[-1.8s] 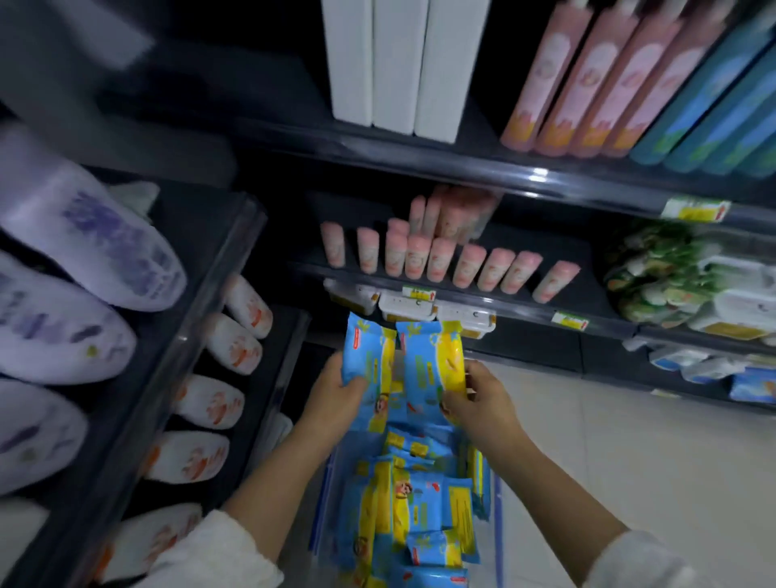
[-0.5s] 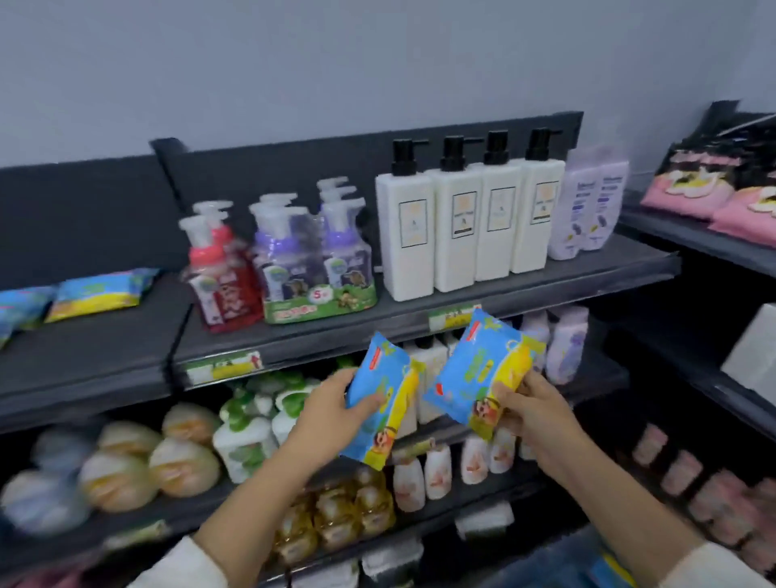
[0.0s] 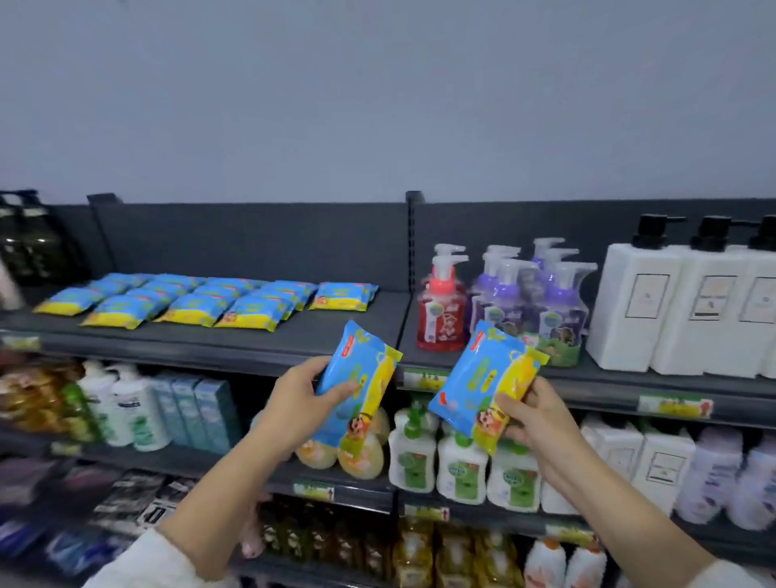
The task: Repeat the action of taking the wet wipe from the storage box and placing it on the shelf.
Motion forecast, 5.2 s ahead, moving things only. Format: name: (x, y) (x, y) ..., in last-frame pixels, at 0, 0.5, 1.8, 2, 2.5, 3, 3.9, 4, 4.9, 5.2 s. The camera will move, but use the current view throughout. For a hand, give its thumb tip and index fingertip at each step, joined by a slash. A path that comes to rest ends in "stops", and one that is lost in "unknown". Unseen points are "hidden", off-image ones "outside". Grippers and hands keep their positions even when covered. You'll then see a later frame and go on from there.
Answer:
blue and yellow wet wipe pack: (487, 384) (356, 334) (328, 308) (328, 310) (336, 306) (319, 284) (319, 284) (319, 284) hidden hidden
blue and yellow wet wipe pack: (356, 387) (227, 351) (270, 264) (276, 264) (281, 267) (330, 305) (326, 310) (321, 306) hidden hidden
left hand: (355, 381)/(351, 368) (225, 344)/(225, 333) (265, 263)/(266, 255) (271, 263)/(272, 254) (278, 266)/(281, 258) (308, 296)/(317, 280) (305, 319)/(320, 297) (307, 314)/(319, 297) (521, 559)/(550, 529) outside
right hand: (495, 395)/(498, 379) (354, 339)/(363, 329) (326, 306)/(354, 302) (324, 308)/(356, 312) (339, 294)/(369, 293) (350, 297)/(352, 294) (347, 302)/(369, 294) (352, 305)/(371, 291) outside outside

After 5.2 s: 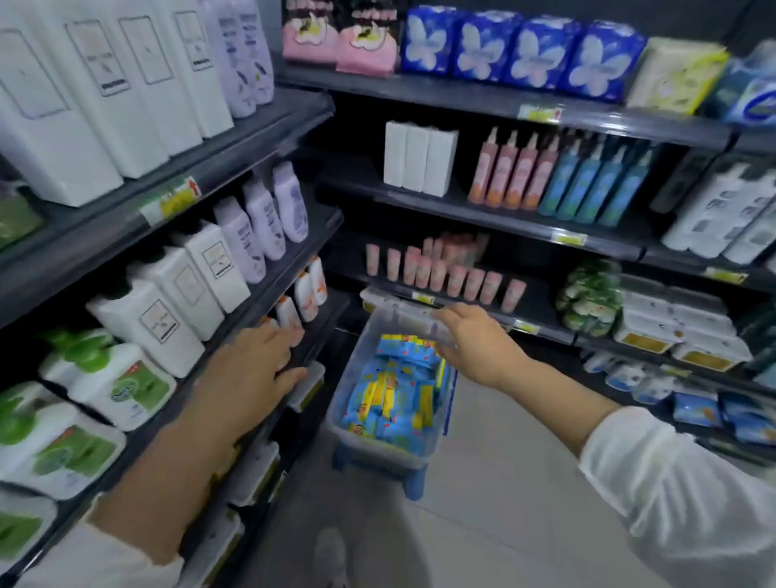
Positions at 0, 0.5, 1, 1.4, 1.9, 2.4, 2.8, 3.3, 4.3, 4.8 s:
blue and yellow wet wipe pack: hidden (403, 399) (403, 399) (403, 399) (408, 393) (424, 351) (427, 284) (383, 204) (160, 251) hidden
blue and yellow wet wipe pack: hidden hidden hidden (380, 394) (380, 398) (390, 346) (379, 284) (350, 174) (116, 315) hidden
left hand: (304, 371)/(301, 333) (361, 316)/(368, 295) (383, 363)/(391, 347) (383, 388)/(391, 365) (385, 381)/(385, 379) (378, 325)/(380, 323) (352, 261)/(356, 272) (336, 175)/(343, 176) (93, 332)/(33, 322) unknown
right hand: (437, 346)/(434, 311) (428, 319)/(434, 301) (415, 364)/(423, 353) (405, 386)/(413, 375) (416, 383)/(422, 384) (429, 351)/(436, 351) (427, 283)/(433, 285) (390, 207)/(388, 203) (126, 295)/(110, 289) unknown

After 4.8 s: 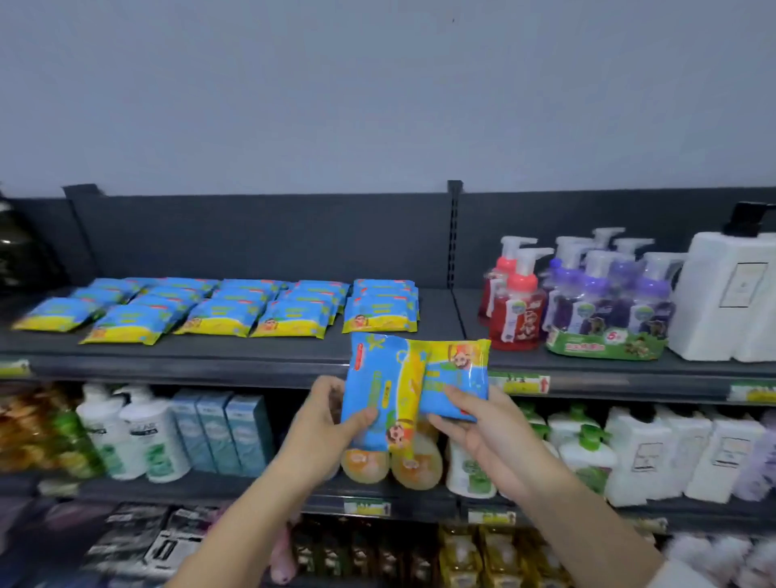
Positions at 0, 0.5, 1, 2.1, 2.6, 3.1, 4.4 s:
blue and yellow wet wipe pack: (452, 378) (382, 297) (369, 285) (386, 327) stops
blue and yellow wet wipe pack: (384, 392) (262, 350) (273, 299) (292, 324) (290, 328) (287, 322) hidden
left hand: (371, 411)/(353, 405) (246, 340)/(241, 332) (262, 293)/(254, 286) (289, 306)/(291, 300) (283, 333)/(289, 307) (294, 319)/(298, 305) outside
right hand: (443, 386)/(439, 369) (394, 314)/(386, 312) (374, 270)/(383, 259) (312, 315)/(310, 292) (309, 324)/(317, 304) (357, 322)/(365, 304) outside

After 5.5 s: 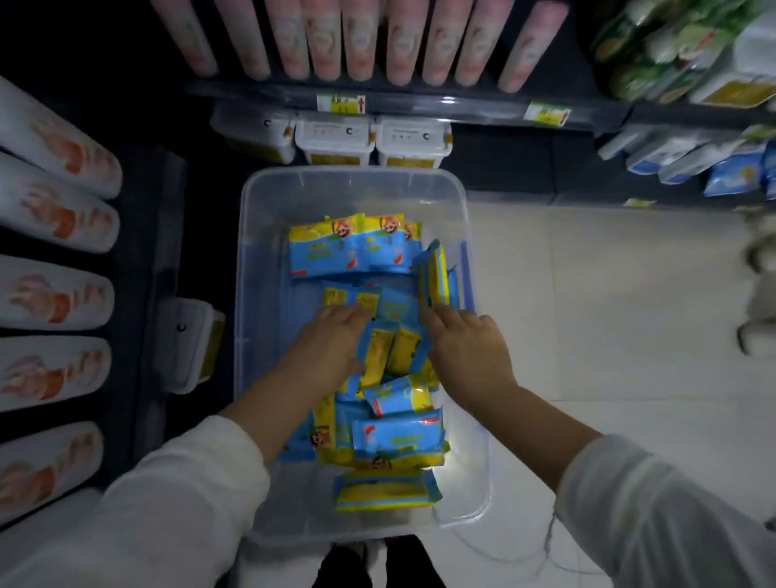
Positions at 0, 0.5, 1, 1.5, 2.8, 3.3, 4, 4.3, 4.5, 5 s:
blue and yellow wet wipe pack: (409, 349) (405, 352) (409, 289) hidden hidden hidden hidden hidden hidden hidden
blue and yellow wet wipe pack: (369, 359) (356, 362) (285, 309) hidden hidden hidden hidden hidden hidden hidden
left hand: (364, 363)/(369, 302) (355, 359)/(346, 325) (285, 313)/(261, 291) unknown
right hand: (446, 370)/(435, 328) (430, 343)/(424, 330) (436, 298)/(441, 279) unknown

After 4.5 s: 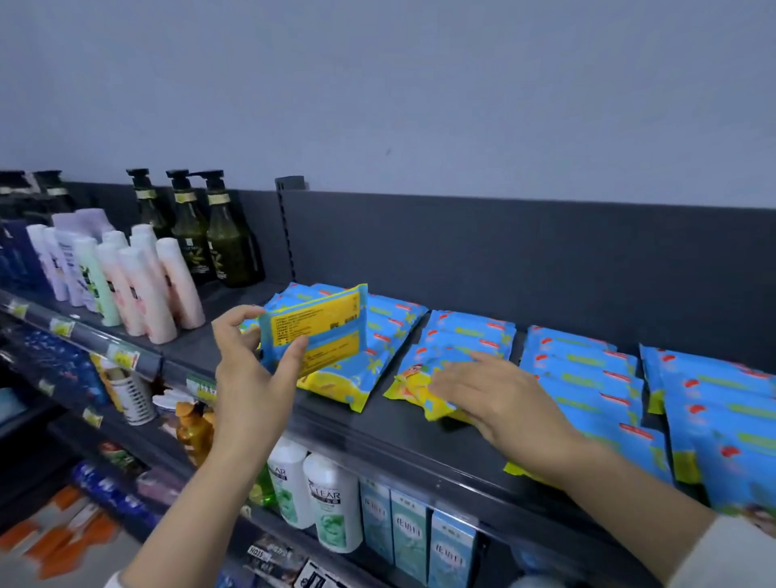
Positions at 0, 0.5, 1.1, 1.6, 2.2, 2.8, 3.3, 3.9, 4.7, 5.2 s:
blue and yellow wet wipe pack: (439, 388) (432, 387) (424, 404) (437, 411) (437, 411) (437, 411) (437, 411) (437, 411) (437, 411) hidden
blue and yellow wet wipe pack: (315, 331) (323, 324) (287, 317) (307, 347) (267, 339) (261, 336) (242, 348) (241, 342) hidden hidden
left hand: (304, 339)/(265, 316) (315, 329)/(281, 304) (285, 323)/(239, 298) (288, 344)/(245, 300) (256, 330)/(258, 320) (219, 329)/(203, 303) (229, 350)/(225, 320) (233, 346)/(231, 320) (465, 412)/(460, 362) unknown
right hand: (466, 403)/(433, 388) (421, 413)/(436, 369) (431, 446)/(422, 373) (344, 374)/(362, 362) (328, 370)/(294, 347) (284, 328)/(284, 310) (255, 334)/(259, 318) (245, 348)/(261, 318) (748, 489)/(761, 402) unknown

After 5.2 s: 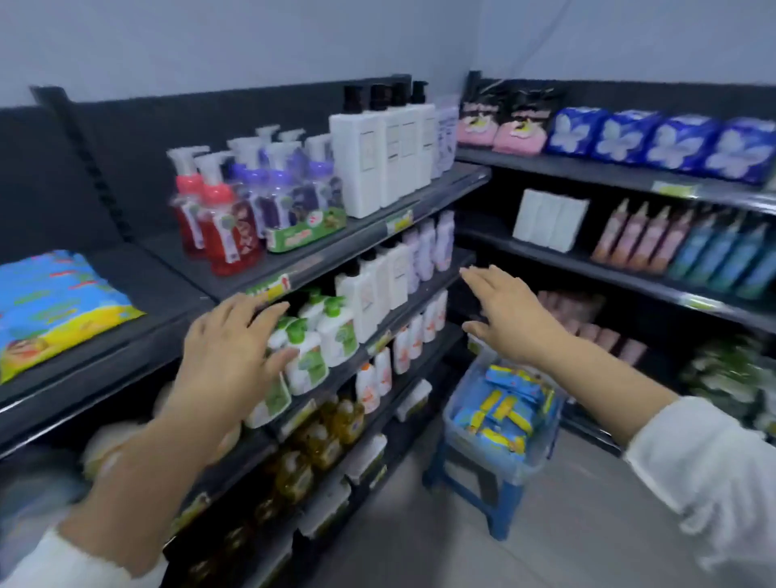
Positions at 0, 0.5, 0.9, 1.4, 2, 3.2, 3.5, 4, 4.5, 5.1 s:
blue and yellow wet wipe pack: hidden (506, 446) (506, 446) (506, 446) (501, 444) (554, 362) (551, 304) (523, 230) (452, 228) (293, 274)
blue and yellow wet wipe pack: hidden hidden hidden hidden hidden (507, 363) (502, 307) (478, 240) (405, 239) (196, 335)
left hand: (296, 342)/(281, 296) (454, 338)/(452, 301) (471, 319)/(473, 297) (481, 378)/(488, 361) (487, 430)/(494, 419) (499, 364)/(493, 362) (495, 305)/(491, 304) (469, 239)/(467, 238) (400, 241)/(391, 235) (189, 350)/(165, 353)
right hand: (461, 325)/(463, 266) (562, 347)/(568, 306) (552, 347)/(560, 320) (538, 388)/(548, 373) (512, 448)/(514, 440) (565, 373)/(565, 370) (563, 313)/(564, 310) (534, 240)/(533, 236) (461, 231)/(461, 229) (306, 264)/(306, 262)

